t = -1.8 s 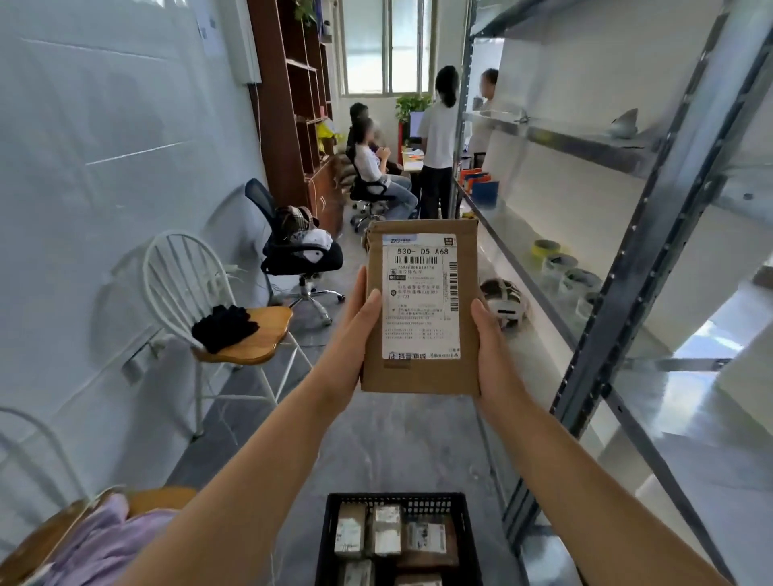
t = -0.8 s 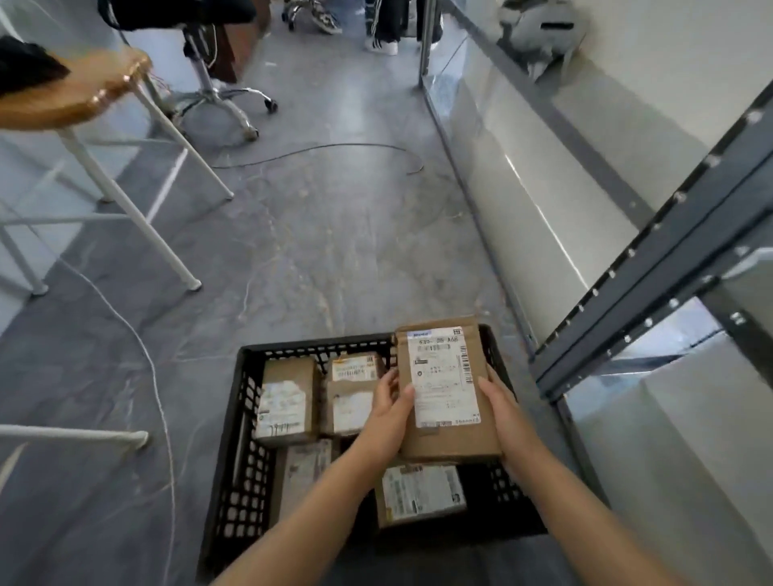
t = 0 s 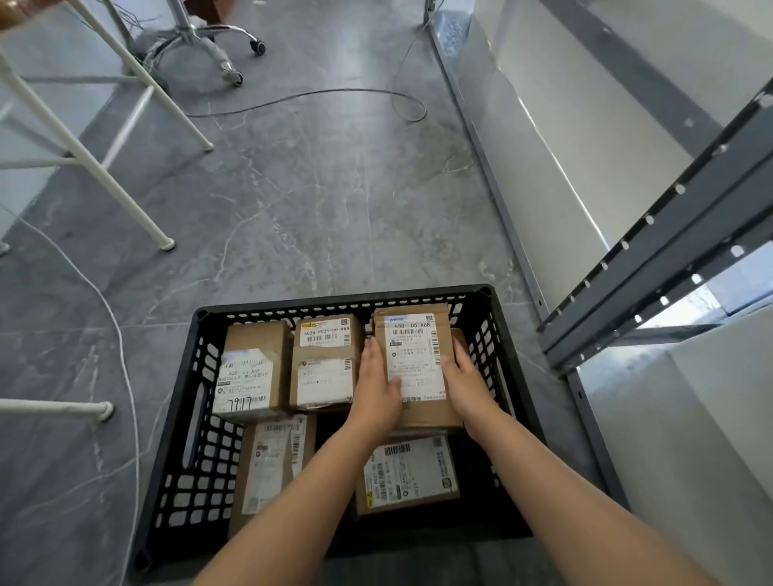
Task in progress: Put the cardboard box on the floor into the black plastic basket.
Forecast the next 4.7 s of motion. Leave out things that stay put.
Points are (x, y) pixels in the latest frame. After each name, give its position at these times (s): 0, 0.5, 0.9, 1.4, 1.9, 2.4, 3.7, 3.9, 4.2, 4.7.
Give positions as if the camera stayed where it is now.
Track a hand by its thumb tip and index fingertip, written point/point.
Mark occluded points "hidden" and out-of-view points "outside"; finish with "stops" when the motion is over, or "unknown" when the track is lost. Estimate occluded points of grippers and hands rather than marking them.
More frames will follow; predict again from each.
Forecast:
left hand: (396, 375)/(370, 334) (401, 353)/(383, 312) (276, 141)/(280, 91) unknown
right hand: (439, 355)/(440, 333) (449, 332)/(462, 307) (385, 153)/(368, 110) unknown

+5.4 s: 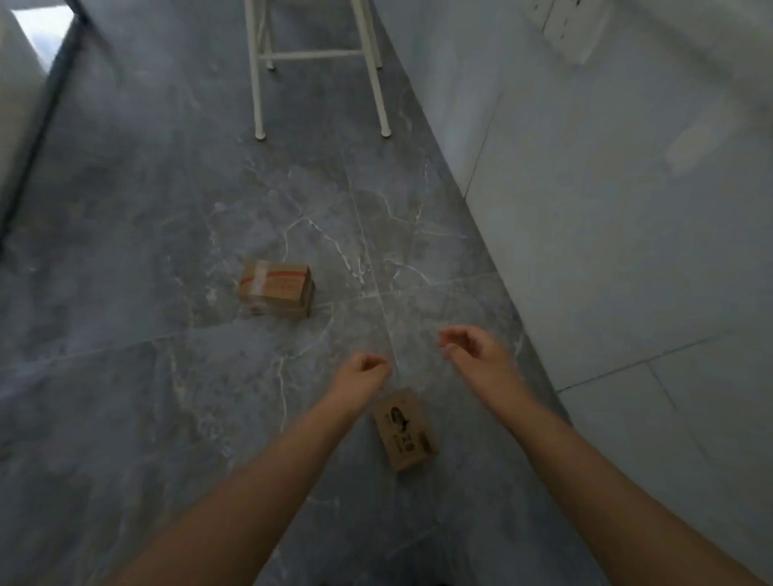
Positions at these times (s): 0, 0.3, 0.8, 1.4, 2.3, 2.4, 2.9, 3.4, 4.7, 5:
small cardboard box with black Chinese characters: (403, 429) (407, 431) (405, 241) hidden hidden hidden hidden hidden hidden hidden
left hand: (388, 366)/(386, 363) (391, 407)/(372, 414) (313, 173)/(353, 202) unknown
right hand: (445, 346)/(439, 335) (412, 411)/(419, 400) (480, 206)/(453, 188) unknown

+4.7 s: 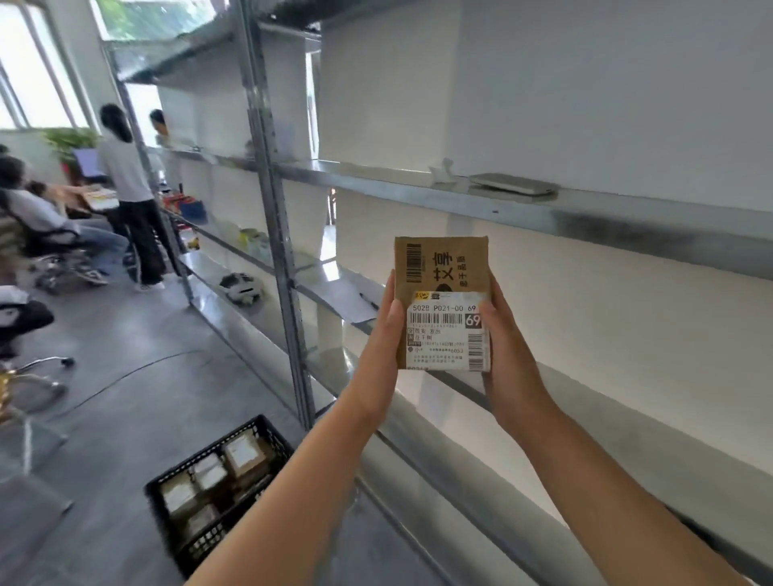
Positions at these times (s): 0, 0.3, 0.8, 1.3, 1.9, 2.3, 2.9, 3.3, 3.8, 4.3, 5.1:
small cardboard box with black Chinese characters: (442, 303) (358, 258) (228, 241) (173, 293) (171, 410) (195, 502) (189, 501) (189, 501) (189, 501) hidden hidden
left hand: (404, 299)/(422, 276) (328, 267)/(331, 250) (208, 250)/(219, 242) (162, 302)/(154, 293) (163, 413)/(152, 411) (191, 498)/(172, 496) (187, 482)/(178, 477) (140, 370)/(142, 363) (31, 255)/(32, 251) outside unknown
right hand: (480, 297)/(472, 263) (379, 256)/(368, 233) (252, 246)/(249, 231) (189, 294)/(185, 290) (180, 411)/(178, 395) (195, 502)/(196, 483) (195, 488)/(192, 484) (157, 369)/(150, 364) (60, 251)/(52, 246) outside unknown

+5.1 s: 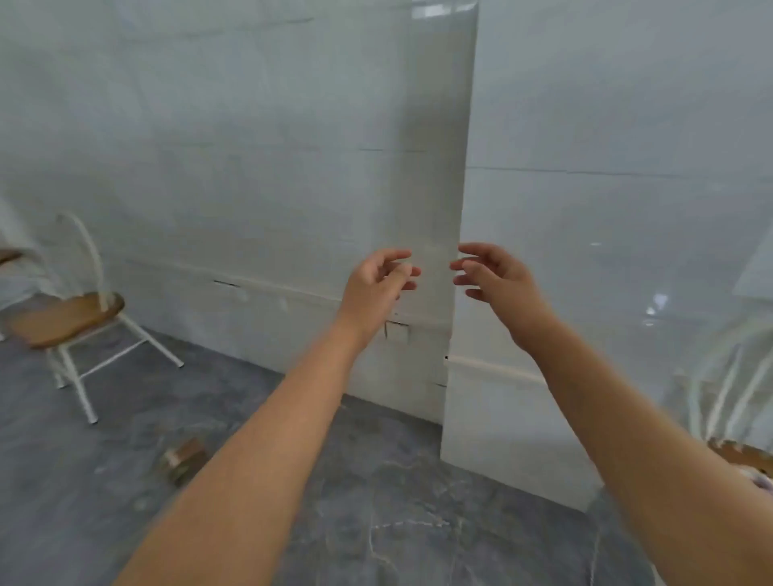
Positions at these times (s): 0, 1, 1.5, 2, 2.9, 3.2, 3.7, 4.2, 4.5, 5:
taped cardboard box with red stripe: (184, 460) (184, 460) (184, 460) (184, 460) (185, 457) (150, 415) (11, 262) outside outside outside
left hand: (405, 266)/(412, 256) (93, 288)/(97, 279) (53, 295)/(57, 290) (51, 341)/(50, 345) (162, 453)/(171, 468) (127, 417)/(133, 425) outside outside outside outside
right hand: (467, 265)/(459, 249) (148, 261)/(139, 257) (100, 273)/(94, 271) (99, 320)/(99, 322) (185, 440)/(191, 448) (159, 402)/(153, 408) (33, 256)/(29, 259) outside outside outside

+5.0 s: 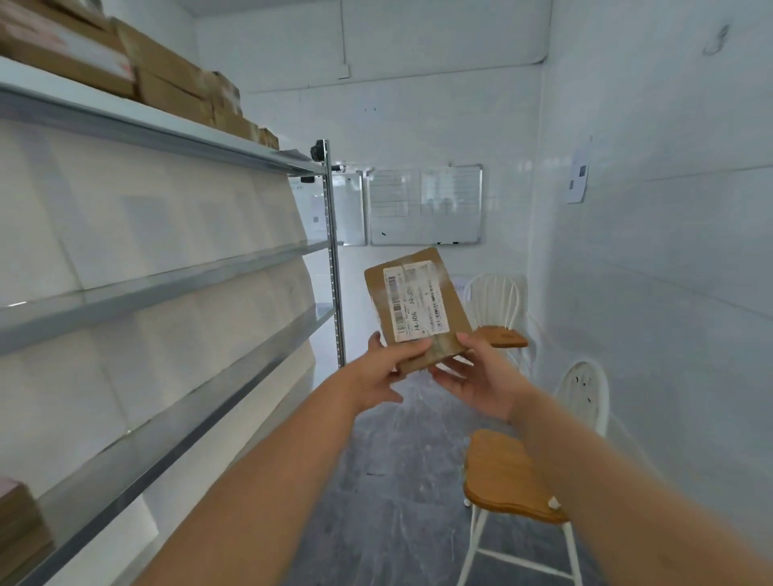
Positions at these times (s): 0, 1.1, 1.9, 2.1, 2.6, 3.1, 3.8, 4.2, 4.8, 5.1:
taped cardboard box with red stripe: (418, 308) (173, 311) hidden hidden hidden hidden hidden hidden hidden hidden
left hand: (432, 344)/(400, 333) (116, 307)/(133, 308) unknown
right hand: (451, 337)/(437, 340) (232, 311)/(211, 313) unknown

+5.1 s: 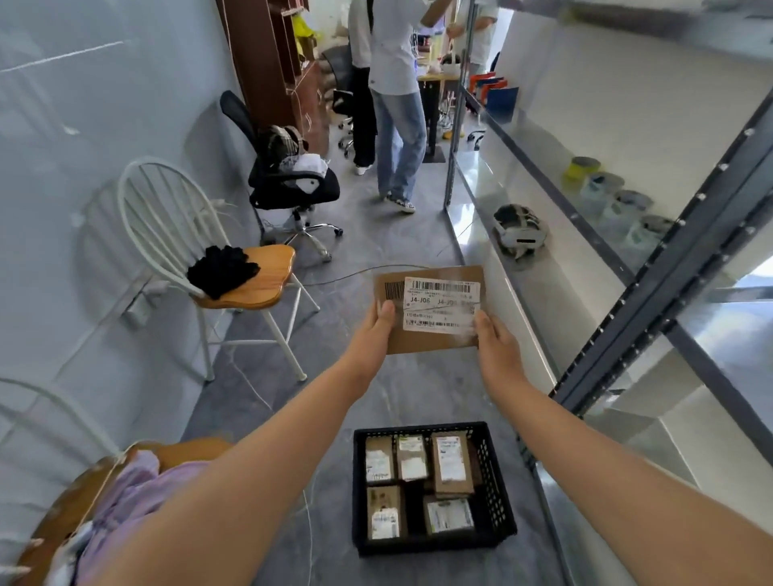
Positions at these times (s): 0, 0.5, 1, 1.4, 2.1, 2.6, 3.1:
taped cardboard box with red stripe: (429, 309) (435, 423) (428, 504) (429, 511) (427, 514) (430, 514) (427, 507)
left hand: (388, 300)/(399, 298) (419, 418)/(410, 416) (420, 483)/(403, 478) (420, 485)/(411, 489) (418, 489)/(402, 488) (418, 494)/(412, 485) (412, 497)/(411, 482)
right hand: (479, 311)/(462, 311) (464, 424)/(459, 423) (442, 495)/(442, 495) (439, 488)/(445, 487) (465, 489)/(465, 481) (457, 485)/(487, 478) (458, 487)/(485, 481)

